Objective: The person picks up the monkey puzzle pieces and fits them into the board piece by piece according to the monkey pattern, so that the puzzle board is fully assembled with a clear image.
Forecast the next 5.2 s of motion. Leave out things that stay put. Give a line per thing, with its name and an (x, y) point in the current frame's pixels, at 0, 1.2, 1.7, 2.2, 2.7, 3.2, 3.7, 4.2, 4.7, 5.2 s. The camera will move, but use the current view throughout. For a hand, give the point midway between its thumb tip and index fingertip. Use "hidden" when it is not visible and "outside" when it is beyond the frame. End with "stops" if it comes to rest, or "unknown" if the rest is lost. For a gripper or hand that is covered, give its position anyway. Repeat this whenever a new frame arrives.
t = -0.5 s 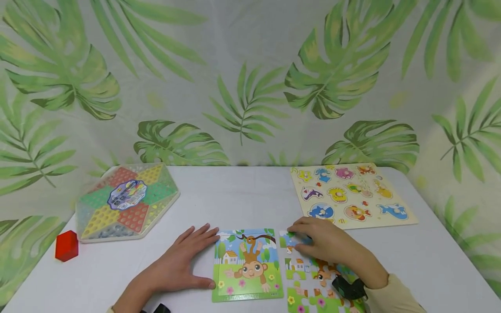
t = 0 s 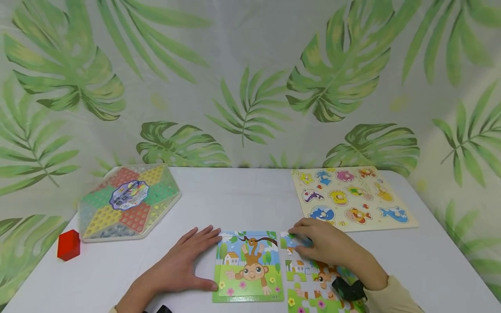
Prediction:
puzzle piece with sky and leaves: (289, 241) (251, 230) (241, 241) (237, 243) (233, 243) stops
right hand: (295, 240) (259, 228) (248, 240) (244, 242) (240, 245) (239, 243) (240, 243) stops

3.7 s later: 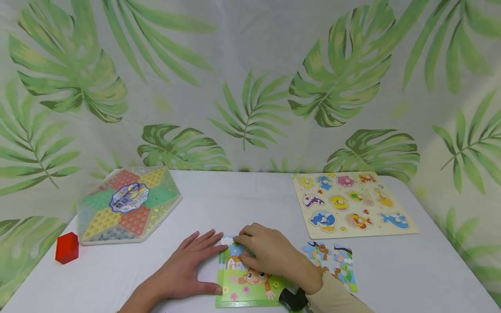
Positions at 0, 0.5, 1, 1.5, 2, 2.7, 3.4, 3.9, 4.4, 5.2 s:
right hand: (240, 247) (241, 246) (242, 245) (243, 244) (255, 242) (285, 243) (302, 238) (309, 245) (317, 249) (321, 253)

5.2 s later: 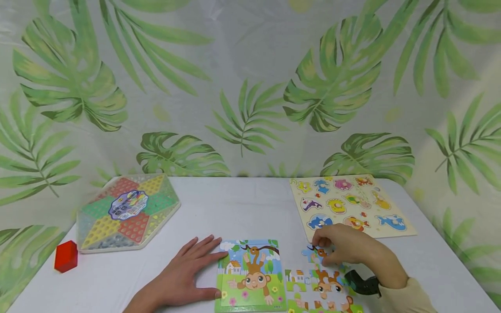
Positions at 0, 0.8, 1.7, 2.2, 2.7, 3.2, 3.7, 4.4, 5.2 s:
puzzle piece with monkey tail: (315, 254) (315, 253) (310, 249) (305, 246) (302, 244) (298, 240) (289, 236) (272, 236) (258, 247)
right hand: (319, 256) (318, 254) (315, 247) (308, 245) (306, 243) (300, 240) (290, 235) (272, 234) (259, 245)

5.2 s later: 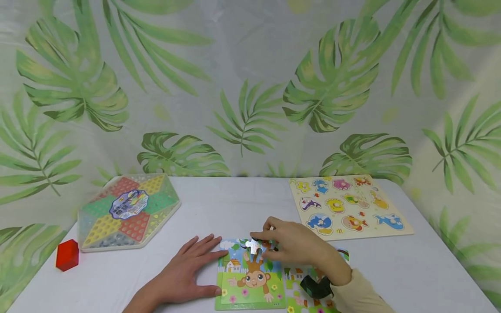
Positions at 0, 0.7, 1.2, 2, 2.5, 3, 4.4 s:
right hand: (259, 244) (255, 247) (252, 252) (250, 252) (252, 251) (255, 248) (290, 243)

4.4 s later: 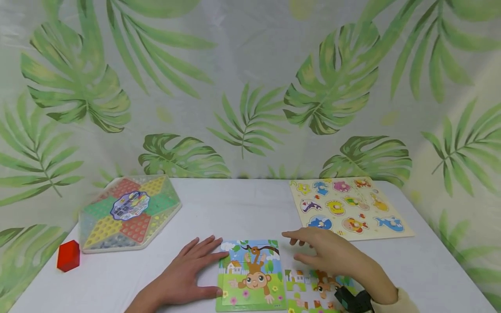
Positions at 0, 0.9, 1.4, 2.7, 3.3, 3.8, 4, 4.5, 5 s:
right hand: (291, 244) (310, 250) (322, 248) (337, 255) (333, 257) (329, 257) (330, 256) (330, 255) (335, 256)

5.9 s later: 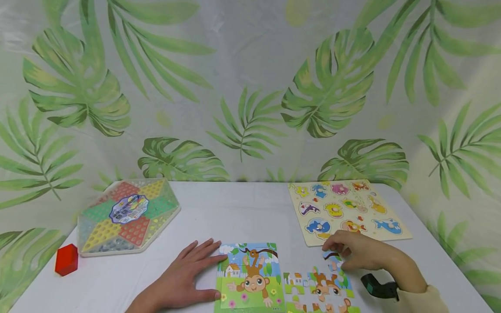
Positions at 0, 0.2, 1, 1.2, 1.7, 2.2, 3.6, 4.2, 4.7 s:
puzzle piece with branch tip: (333, 260) (333, 260) (327, 256) (323, 255) (312, 255) (301, 252) (274, 254) (268, 254) (267, 254)
right hand: (335, 259) (334, 258) (326, 254) (325, 253) (314, 253) (304, 249) (276, 252) (269, 253) (267, 252)

